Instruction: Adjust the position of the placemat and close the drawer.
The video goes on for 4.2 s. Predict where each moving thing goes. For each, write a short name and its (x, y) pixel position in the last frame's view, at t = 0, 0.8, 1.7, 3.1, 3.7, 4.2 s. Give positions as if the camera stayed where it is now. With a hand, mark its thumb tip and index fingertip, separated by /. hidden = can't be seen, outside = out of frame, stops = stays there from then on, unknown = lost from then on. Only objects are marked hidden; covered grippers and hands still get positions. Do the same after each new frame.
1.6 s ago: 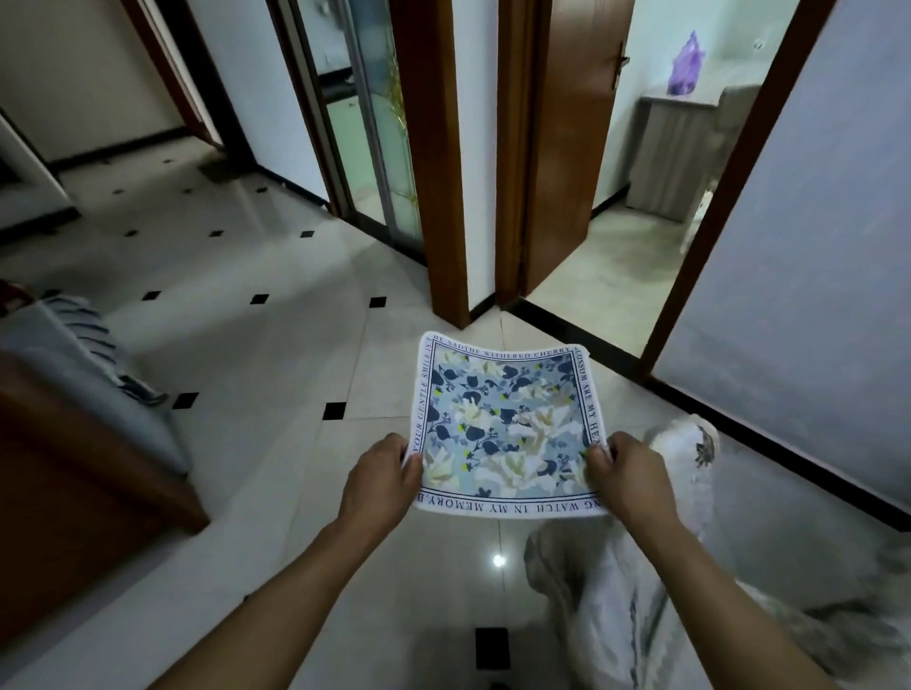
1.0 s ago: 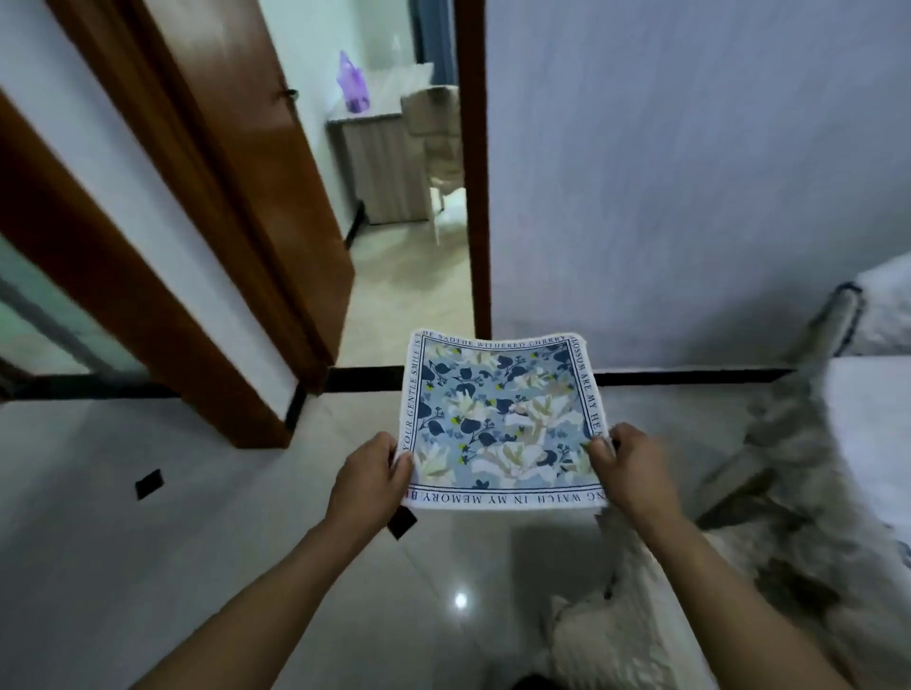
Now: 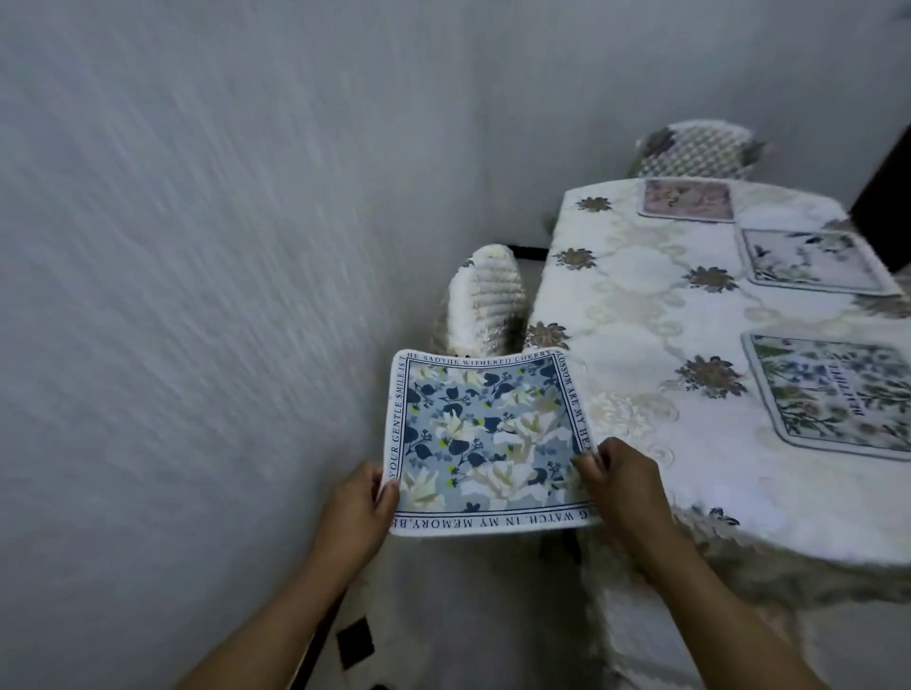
blue floral placemat: (488, 440) (505, 290) (602, 274) (609, 327) (607, 327) (603, 336)
left hand: (395, 480)/(391, 487) (438, 292)/(431, 297) (568, 239)/(556, 233) (577, 300)/(597, 303) (629, 311)/(654, 308) (653, 300)/(673, 296)
right hand: (586, 458)/(604, 477) (562, 318)/(567, 330) (586, 314)/(572, 317) (573, 308)/(594, 321) (629, 314)/(656, 323) (657, 347)/(688, 362)

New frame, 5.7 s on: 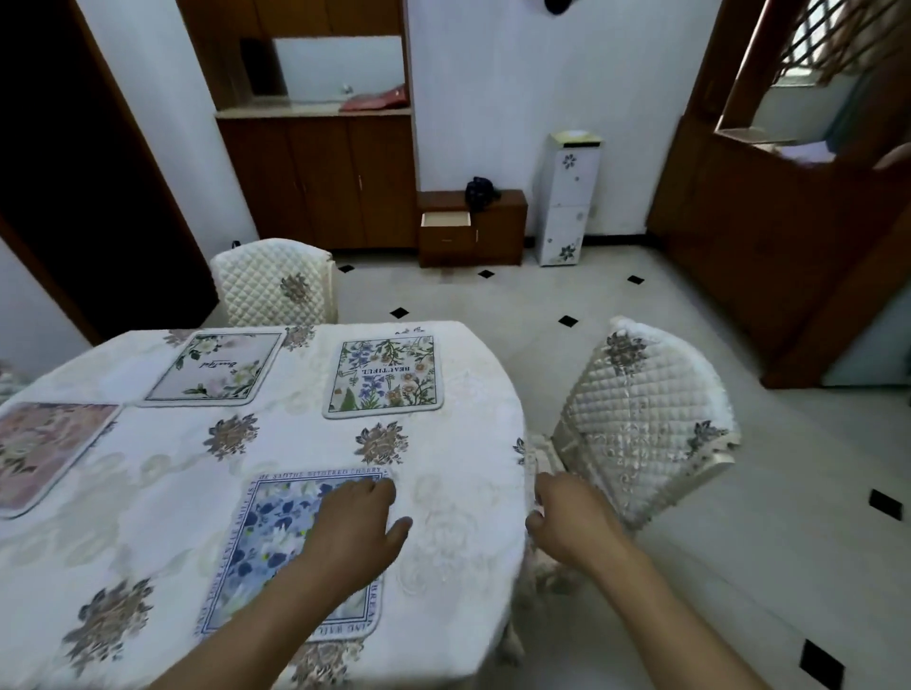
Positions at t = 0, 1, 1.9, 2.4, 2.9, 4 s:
left hand: (412, 513)/(392, 497) (740, 381)/(708, 370) (701, 274)/(683, 271) (656, 253)/(645, 257) (566, 237)/(558, 240) (453, 288)/(456, 293)
right hand: (538, 509)/(544, 502) (842, 387)/(838, 386) (751, 265)/(757, 263) (670, 229)/(678, 224) (580, 206)/(581, 202) (404, 258)/(404, 250)

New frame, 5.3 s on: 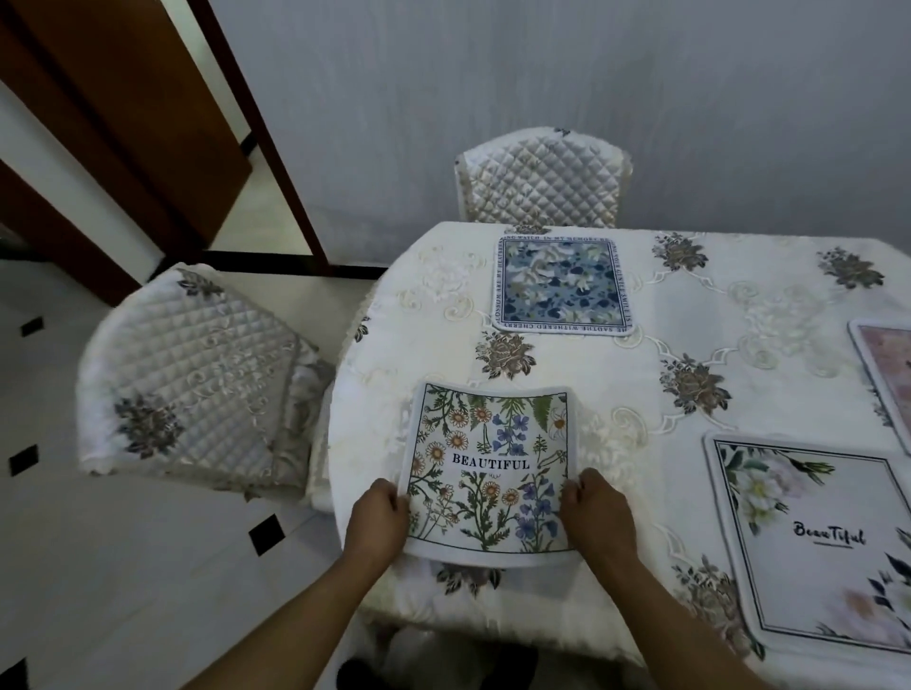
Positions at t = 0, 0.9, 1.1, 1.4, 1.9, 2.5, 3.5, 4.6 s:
wildflower placemat with BEAUTIFUL in capitals: (490, 472) (45, 414) (54, 361) (84, 302) (160, 278) (308, 328) (403, 369) (409, 380)
left hand: (402, 493)/(396, 507) outside outside outside (92, 238)/(86, 242) (266, 254)/(265, 256) (376, 308)/(376, 300) (446, 354)/(476, 349)
right hand: (574, 483)/(580, 503) (90, 394)/(102, 417) (108, 340)/(119, 361) (121, 289)/(126, 309) (128, 319)/(114, 332) (266, 401)/(246, 412) (364, 423)/(350, 426) (434, 351)/(466, 354)

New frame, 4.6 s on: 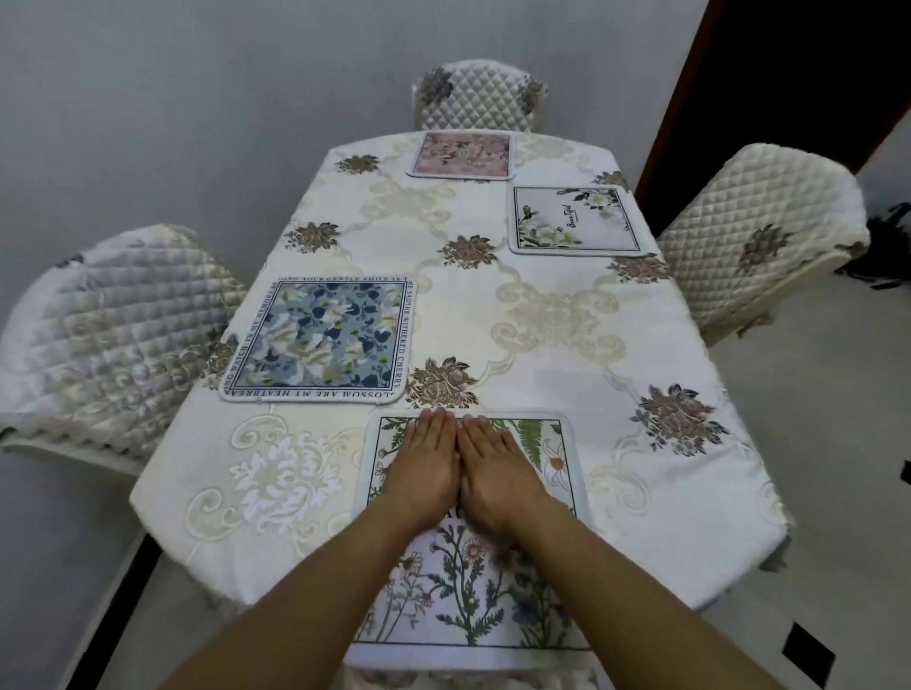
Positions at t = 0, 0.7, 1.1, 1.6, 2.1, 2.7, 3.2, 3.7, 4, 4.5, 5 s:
left hand: (454, 448)/(447, 409) (415, 504)/(392, 456) (414, 655)/(380, 621) outside unknown
right hand: (458, 458)/(460, 415) (533, 519)/(548, 467) (545, 630)/(548, 608) outside unknown

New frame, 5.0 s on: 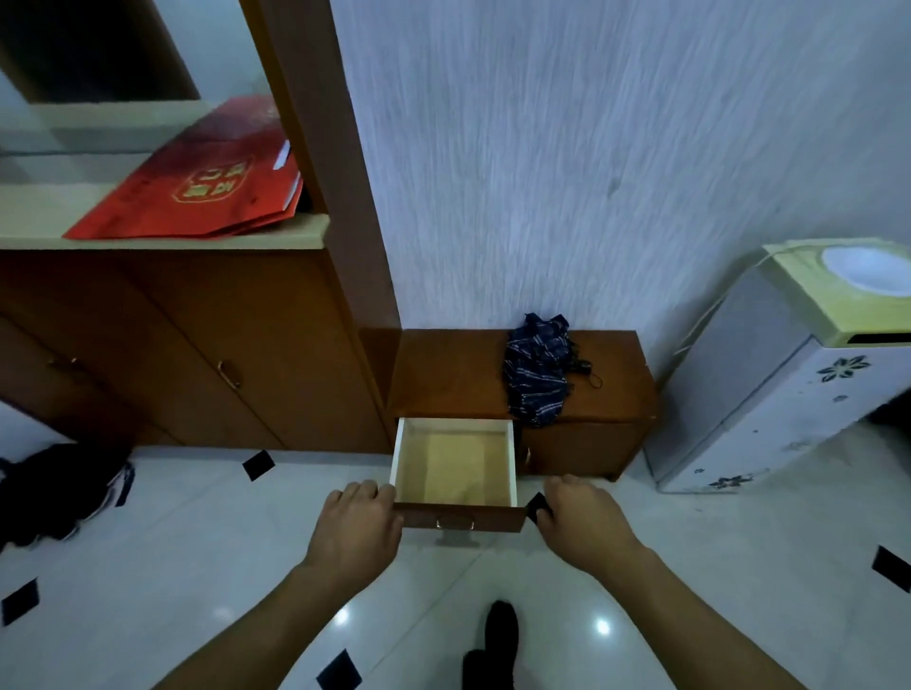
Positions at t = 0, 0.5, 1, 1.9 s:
wooden drawer with pale interior: (455, 468) (455, 468) (455, 468) (458, 438)
left hand: (398, 520)/(389, 509) (426, 472)/(420, 474) (424, 536)/(418, 529) (430, 457)/(424, 460)
right hand: (540, 504)/(549, 505) (499, 492)/(501, 484) (474, 525)/(480, 524) (480, 461)/(481, 459)

